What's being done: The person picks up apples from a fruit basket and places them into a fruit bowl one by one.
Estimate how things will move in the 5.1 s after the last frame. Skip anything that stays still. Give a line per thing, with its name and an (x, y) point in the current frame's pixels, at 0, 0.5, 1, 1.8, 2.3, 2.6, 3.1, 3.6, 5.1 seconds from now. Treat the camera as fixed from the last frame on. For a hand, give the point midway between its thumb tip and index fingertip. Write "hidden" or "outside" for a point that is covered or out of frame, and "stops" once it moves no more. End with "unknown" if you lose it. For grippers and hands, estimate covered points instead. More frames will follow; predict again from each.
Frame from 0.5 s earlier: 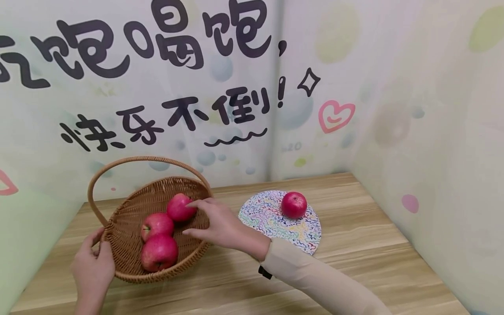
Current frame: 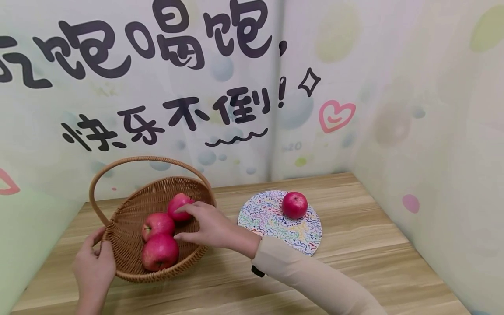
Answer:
right hand: (175, 224) (168, 230) (164, 236) (157, 243) (154, 248) (151, 251) (150, 252) (151, 252) (150, 246)

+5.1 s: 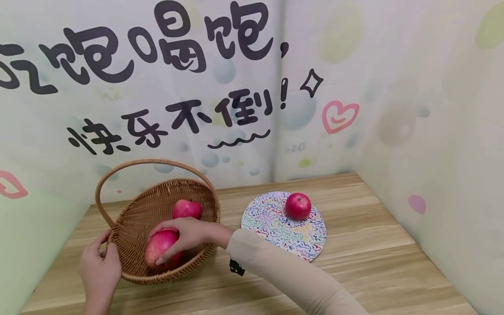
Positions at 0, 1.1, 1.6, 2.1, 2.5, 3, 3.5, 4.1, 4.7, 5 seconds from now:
red apple: (163, 249) (165, 242) (167, 240) (171, 237) (176, 234) (182, 233) (190, 232) (198, 232) (205, 231) (211, 228)
right hand: (155, 248) (156, 241) (159, 238) (162, 235) (167, 231) (174, 230) (182, 229) (188, 229) (197, 226) (204, 225)

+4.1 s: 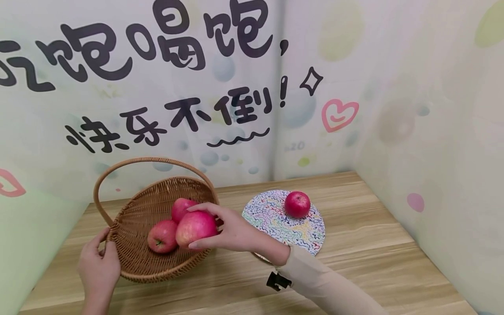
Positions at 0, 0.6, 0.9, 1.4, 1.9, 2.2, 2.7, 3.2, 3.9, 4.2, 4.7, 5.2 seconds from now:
red apple: (197, 231) (204, 229) (211, 227) (220, 225) (228, 221) (232, 219) (241, 211) (247, 204) (253, 199) (256, 198) (259, 196) (260, 196)
right hand: (188, 227) (196, 225) (203, 224) (213, 221) (221, 218) (226, 214) (234, 206) (241, 199) (248, 193) (249, 191) (253, 189) (254, 190)

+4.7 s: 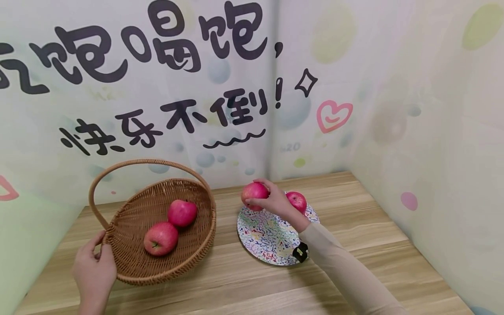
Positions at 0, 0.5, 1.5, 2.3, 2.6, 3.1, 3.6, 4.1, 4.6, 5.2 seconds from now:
right hand: (250, 190) (251, 190) (255, 191) (256, 192) (258, 191) (259, 190) (258, 190) (255, 187) (247, 188) (238, 194)

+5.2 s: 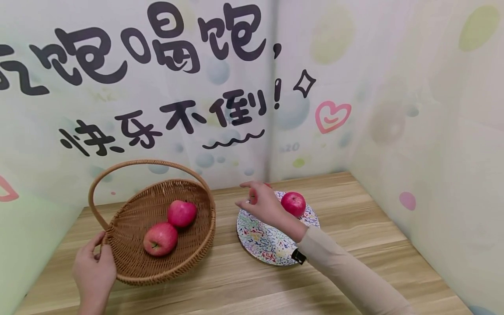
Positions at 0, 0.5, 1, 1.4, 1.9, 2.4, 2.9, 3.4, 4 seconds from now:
right hand: (237, 194) (229, 200) (219, 204) (204, 208) (189, 212) (179, 214) (172, 215) (167, 220) (165, 225)

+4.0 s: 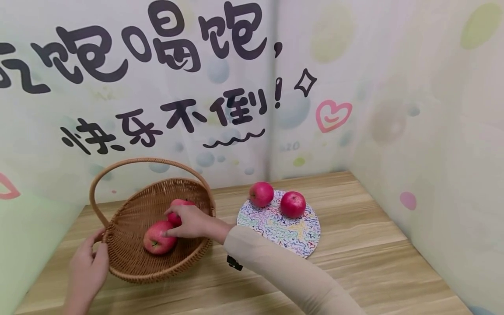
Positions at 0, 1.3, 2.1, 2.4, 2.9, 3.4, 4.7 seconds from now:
red apple: (160, 237) (157, 240) (153, 244) (153, 245) (152, 246) (157, 247) (161, 245)
right hand: (165, 224) (159, 233) (156, 240) (151, 242) (149, 249) (151, 245) (152, 243)

